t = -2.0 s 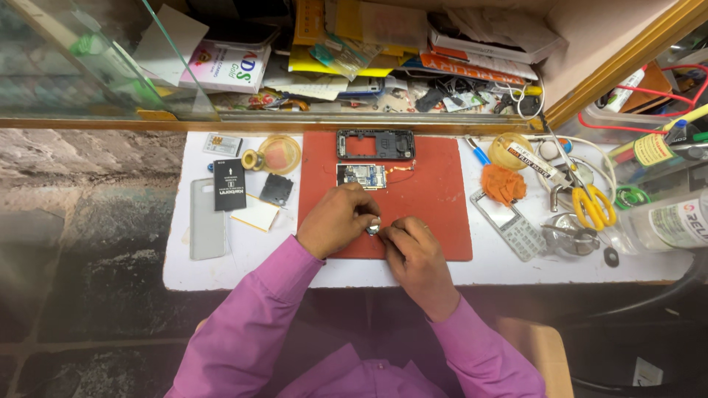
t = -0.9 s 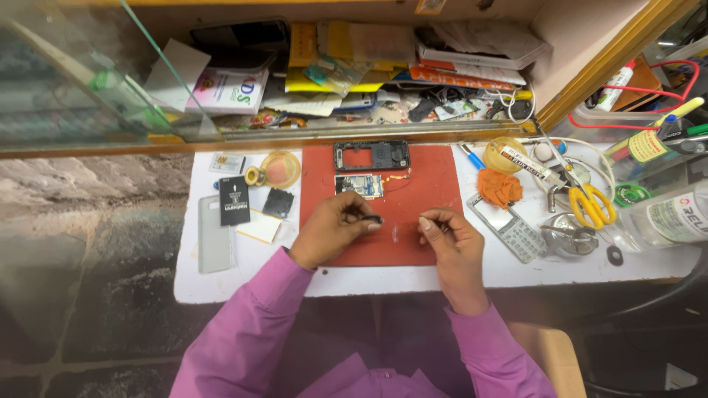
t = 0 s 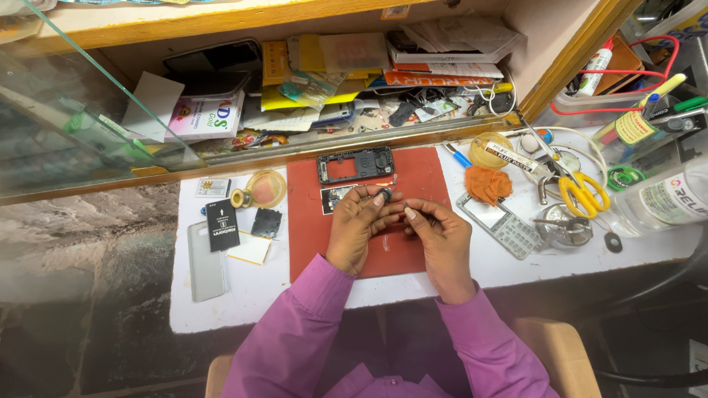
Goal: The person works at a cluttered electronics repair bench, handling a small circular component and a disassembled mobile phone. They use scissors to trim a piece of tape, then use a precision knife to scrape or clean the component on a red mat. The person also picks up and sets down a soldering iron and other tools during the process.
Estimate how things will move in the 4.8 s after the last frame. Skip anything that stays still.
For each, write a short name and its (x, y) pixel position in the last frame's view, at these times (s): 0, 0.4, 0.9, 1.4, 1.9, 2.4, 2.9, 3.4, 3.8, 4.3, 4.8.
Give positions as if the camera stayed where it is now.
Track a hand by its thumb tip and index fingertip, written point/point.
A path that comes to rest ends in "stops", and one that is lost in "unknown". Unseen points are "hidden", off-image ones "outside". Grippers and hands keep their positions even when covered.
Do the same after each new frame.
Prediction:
small oval phone speaker: (384, 196) (384, 193) (384, 193) (384, 193) (383, 194) (370, 207) (359, 234) (356, 242) (354, 244) (355, 243) (367, 223)
left hand: (379, 196)/(380, 191) (379, 194)/(379, 192) (381, 193)/(381, 189) (381, 194)/(383, 190) (381, 194)/(382, 191) (365, 205)/(373, 195) (359, 228)/(362, 224) (355, 235)/(360, 233) (354, 238)/(359, 235) (354, 237)/(359, 233) (363, 219)/(369, 210)
right hand: (409, 214)/(407, 203) (408, 214)/(405, 204) (408, 215)/(407, 205) (407, 215)/(406, 204) (407, 215)/(406, 205) (425, 215)/(425, 206) (442, 204)/(443, 200) (443, 179)/(444, 176) (434, 190)/(434, 186) (430, 194)/(429, 189) (429, 214)/(426, 207)

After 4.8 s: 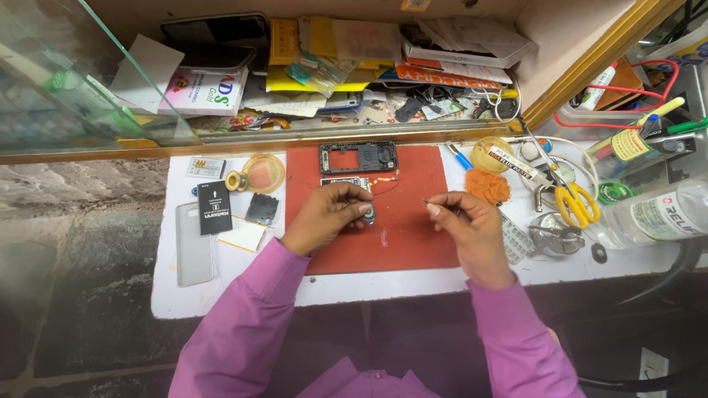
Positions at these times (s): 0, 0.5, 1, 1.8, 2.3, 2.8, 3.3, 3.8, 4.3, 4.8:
small pointed blade: (427, 202) (390, 219) (384, 227) (383, 225) (384, 226) (412, 218) (435, 207) stops
left hand: (366, 209)/(371, 202) (369, 208)/(374, 200) (369, 208)/(374, 202) (371, 209)/(375, 203) (371, 209)/(376, 203) (369, 207)/(377, 204) (371, 222)/(378, 218) (372, 209)/(373, 204) (354, 237)/(355, 230) (402, 239)/(398, 224)
right hand: (433, 210)/(431, 203) (401, 227)/(400, 216) (397, 235)/(393, 230) (395, 233)/(391, 230) (392, 234)/(391, 230) (414, 225)/(417, 221) (437, 216)/(439, 210) (408, 234)/(405, 225) (415, 237)/(407, 228) (427, 234)/(424, 224)

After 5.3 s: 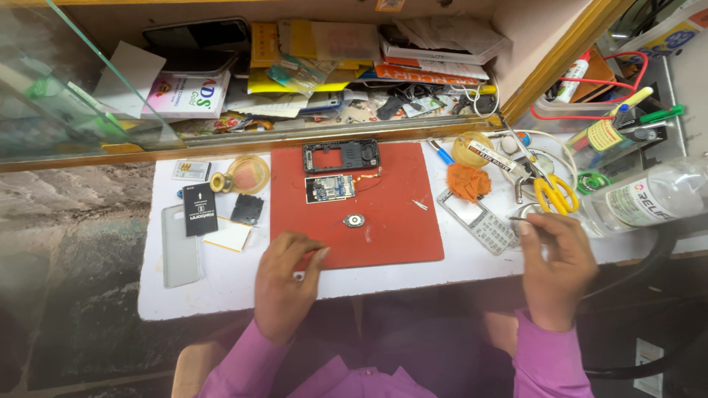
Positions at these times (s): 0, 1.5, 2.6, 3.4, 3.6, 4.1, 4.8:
silver precision knife handle: hidden hidden hidden (619, 202) outside outside (506, 289)
left hand: (322, 251)/(318, 248) (300, 259)/(288, 275) (300, 258)/(290, 276) (355, 261)/(339, 263) (365, 267)/(349, 267) (465, 282)/(456, 266) (460, 287)/(470, 273)
right hand: (523, 228)/(530, 220) (705, 111)/(695, 99) (664, 125)/(648, 115) (697, 203)/(684, 193) outside outside (559, 309)/(550, 297)

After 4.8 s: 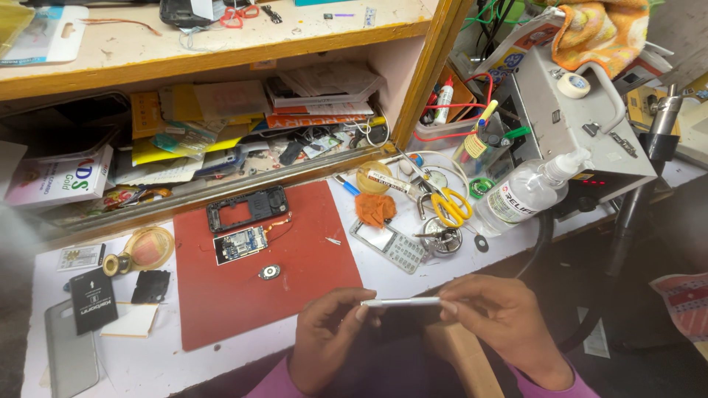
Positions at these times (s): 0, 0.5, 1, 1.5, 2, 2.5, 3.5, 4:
silver precision knife handle: (407, 302) (383, 333) (369, 324) (357, 313) (355, 307) (336, 298) (319, 283) (314, 279)
small metal knife collet: (366, 303) (349, 327) (332, 318) (320, 298) (312, 287) (304, 275) (287, 252) (283, 248)
left hand: (366, 312)/(373, 295) (361, 330)/(363, 321) (351, 318)/(345, 322) (337, 299)/(330, 295) (324, 286)/(309, 300) (313, 275)/(315, 276) (287, 257)/(295, 255) (282, 256)/(291, 251)
right hand: (454, 308)/(446, 299) (405, 342)/(393, 337) (383, 334)/(375, 331) (363, 327)/(367, 317) (358, 318)/(362, 313) (344, 317)/(350, 306) (322, 302)/(318, 292) (318, 297)/(316, 289)

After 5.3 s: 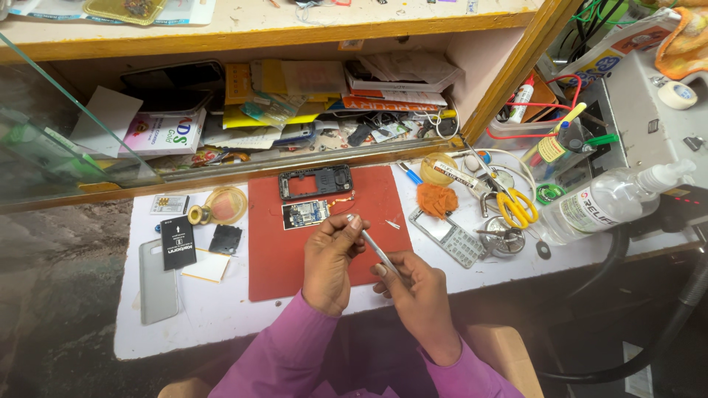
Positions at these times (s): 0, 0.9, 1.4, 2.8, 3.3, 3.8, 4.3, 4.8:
silver precision knife handle: (382, 254) (389, 214) (391, 212) (391, 212) (377, 208) (385, 202) (399, 197) (399, 197)
small metal knife collet: (351, 218) (358, 228) (367, 227) (357, 229) (358, 230) (359, 230) (364, 232) (368, 231)
small pointed blade: (393, 224) hidden hidden hidden hidden hidden (404, 214) (394, 224)
left hand: (353, 221)/(354, 221) (354, 230)/(360, 222) (362, 229)/(360, 221) (350, 235)/(355, 232) (350, 237)/(355, 234) (352, 236)/(356, 234) (357, 238)/(360, 233) (360, 237)/(364, 232)
right hand: (380, 268)/(378, 262) (380, 228)/(376, 221) (381, 229)/(373, 226) (394, 226)/(396, 223) (394, 226)/(397, 224) (393, 225)/(393, 220) (395, 216)/(396, 213) (401, 222)/(400, 215)

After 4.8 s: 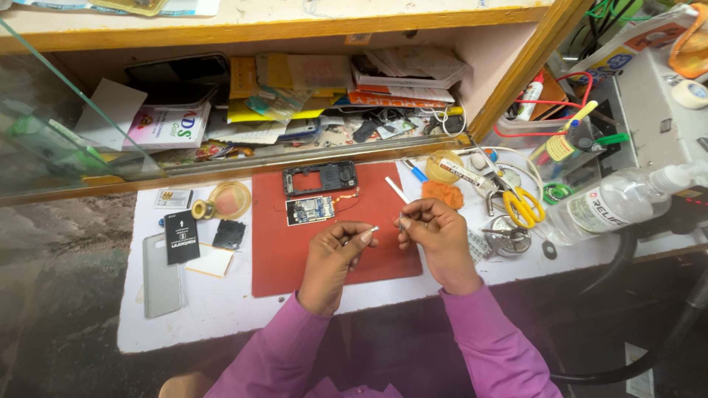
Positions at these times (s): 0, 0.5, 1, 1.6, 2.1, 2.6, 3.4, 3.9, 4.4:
small metal knife collet: (374, 229) (392, 241) (388, 252) (376, 255) (368, 257) (385, 249) (396, 255) hidden hidden
orange and yellow patterned towel: (690, 50) (690, 50) outside outside outside stops
white tape roll: (691, 94) (691, 94) (691, 94) (691, 94) outside outside stops
left hand: (365, 235)/(370, 230) (389, 244)/(390, 242) (384, 256)/(379, 248) (370, 257)/(366, 251) (366, 260)/(361, 254) (381, 255)/(378, 248) (397, 255)/(401, 256) (431, 207)/(429, 194) (461, 194)/(461, 181)
right hand: (407, 221)/(406, 213) (461, 217)/(456, 203) (672, 78)/outside outside outside outside (408, 258)/(403, 247) (459, 214)/(460, 205) (506, 210)/(508, 201)

